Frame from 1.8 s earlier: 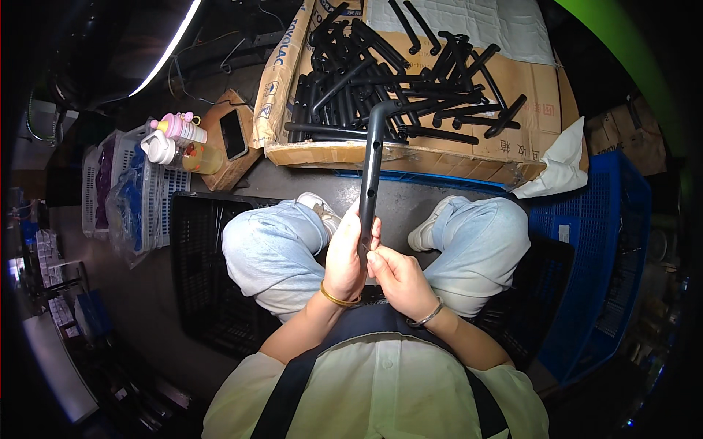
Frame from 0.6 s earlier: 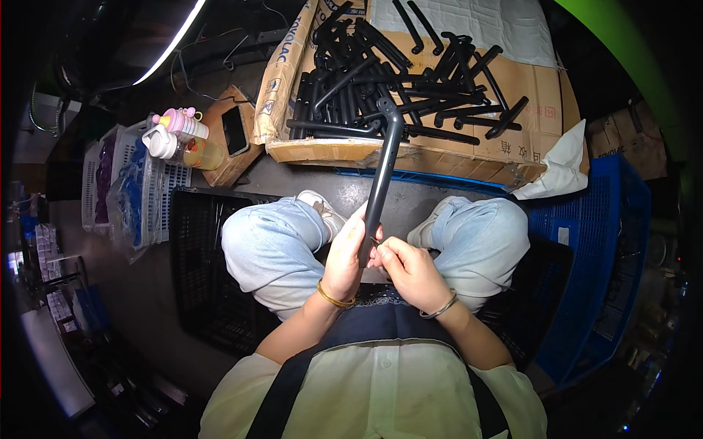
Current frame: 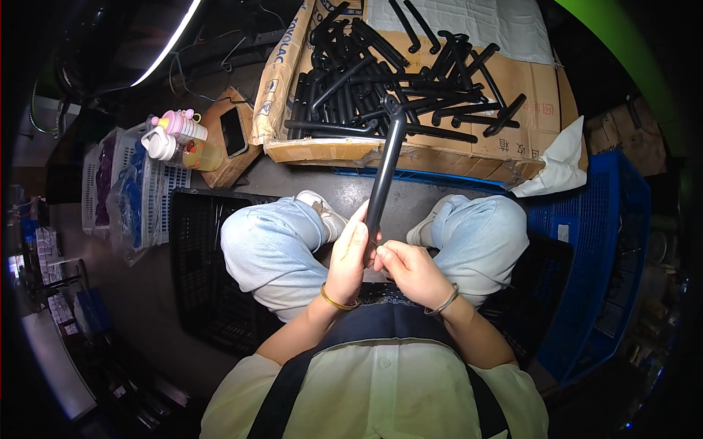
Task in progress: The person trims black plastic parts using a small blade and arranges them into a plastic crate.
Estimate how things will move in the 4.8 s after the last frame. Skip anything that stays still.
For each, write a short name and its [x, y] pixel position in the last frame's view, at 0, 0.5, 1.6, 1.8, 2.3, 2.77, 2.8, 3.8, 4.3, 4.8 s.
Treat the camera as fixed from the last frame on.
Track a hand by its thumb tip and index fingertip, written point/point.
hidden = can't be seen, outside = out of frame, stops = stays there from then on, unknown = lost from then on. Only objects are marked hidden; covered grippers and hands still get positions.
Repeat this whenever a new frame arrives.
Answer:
black plastic handle with bent end: [384, 179] [379, 190] [357, 189] [362, 187] [365, 186] [376, 212] [384, 218] [370, 240] [360, 248] [352, 228]
small black trimming blade: [376, 246] [437, 182] [359, 257] [359, 256] [361, 258] [438, 176] [446, 166] [379, 241] [437, 198] [371, 228]
left hand: [362, 224]/[371, 202] [367, 236]/[374, 214] [336, 232]/[356, 216] [339, 233]/[360, 217] [343, 238]/[352, 211] [352, 256]/[357, 230] [354, 263]/[359, 235] [370, 247]/[376, 233] [359, 250]/[369, 236] [342, 232]/[352, 225]
right hand: [381, 251]/[379, 264] [433, 189]/[423, 192] [364, 262]/[363, 269] [362, 265]/[362, 271] [361, 266]/[363, 276] [427, 183]/[421, 177] [437, 169]/[431, 161] [383, 249]/[381, 252] [436, 206]/[434, 222] [378, 233]/[369, 243]

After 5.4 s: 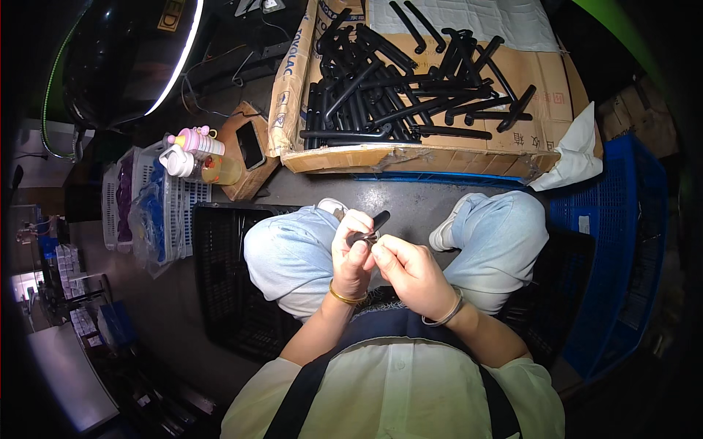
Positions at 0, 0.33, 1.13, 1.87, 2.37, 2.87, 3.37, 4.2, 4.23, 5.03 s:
black plastic handle with bent end: [370, 229] [365, 227] [362, 227] [358, 226] [364, 222] [373, 227] [374, 261] hidden hidden hidden
small black trimming blade: [372, 241] [375, 241] [386, 217] [365, 239] [392, 223] [416, 241] [416, 289] hidden hidden [535, 216]
left hand: [363, 247]/[368, 237] [371, 243]/[367, 238] [344, 243]/[354, 230] [358, 244]/[359, 234] [340, 250]/[352, 236] [305, 227]/[337, 228] [297, 198]/[338, 221] [392, 197]/[410, 197] [392, 196]/[411, 196] [354, 120]/[355, 117]
right hand: [376, 248]/[376, 263] [380, 248]/[380, 266] [382, 224]/[379, 233] [370, 249]/[372, 265] [380, 231]/[378, 236] [397, 241]/[404, 219] [394, 304]/[408, 284] [513, 312]/[511, 321] [508, 311]/[506, 320] [534, 220]/[522, 213]

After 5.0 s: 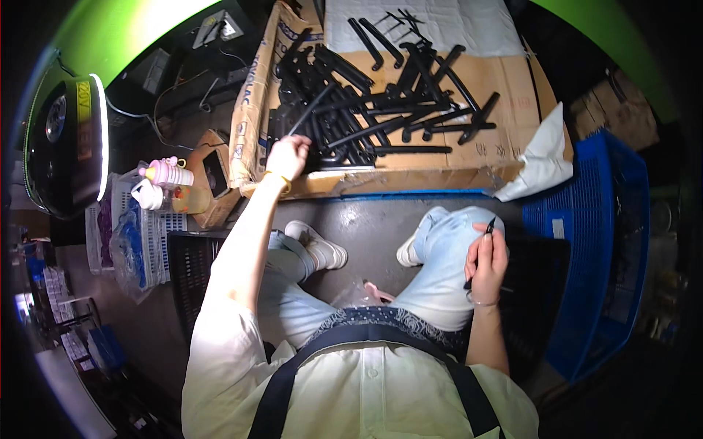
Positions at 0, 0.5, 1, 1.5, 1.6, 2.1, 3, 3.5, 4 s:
small black trimming blade: [488, 232] [483, 233] [403, 233] [364, 245] [357, 252] [323, 302] [335, 294] [336, 279] [329, 285]
black plastic handle with bent end: [366, 132] [371, 131] [360, 207] [339, 198] [319, 208] [311, 230] [307, 233] [304, 224] [318, 227]
left hand: [304, 146]/[306, 143] [344, 145]/[341, 131] [306, 196]/[327, 183] [325, 224]/[335, 208] [306, 221]/[320, 222] [292, 236]/[313, 233] [291, 237]/[308, 218] [292, 240]/[310, 224] [301, 242]/[315, 217]
right hand: [486, 235]/[474, 229] [475, 230]/[467, 222] [387, 242]/[383, 228] [359, 250]/[358, 256] [358, 256]/[351, 254] [326, 305]/[334, 313] [325, 303]/[332, 303] [343, 283]/[340, 293] [333, 293]/[336, 297]

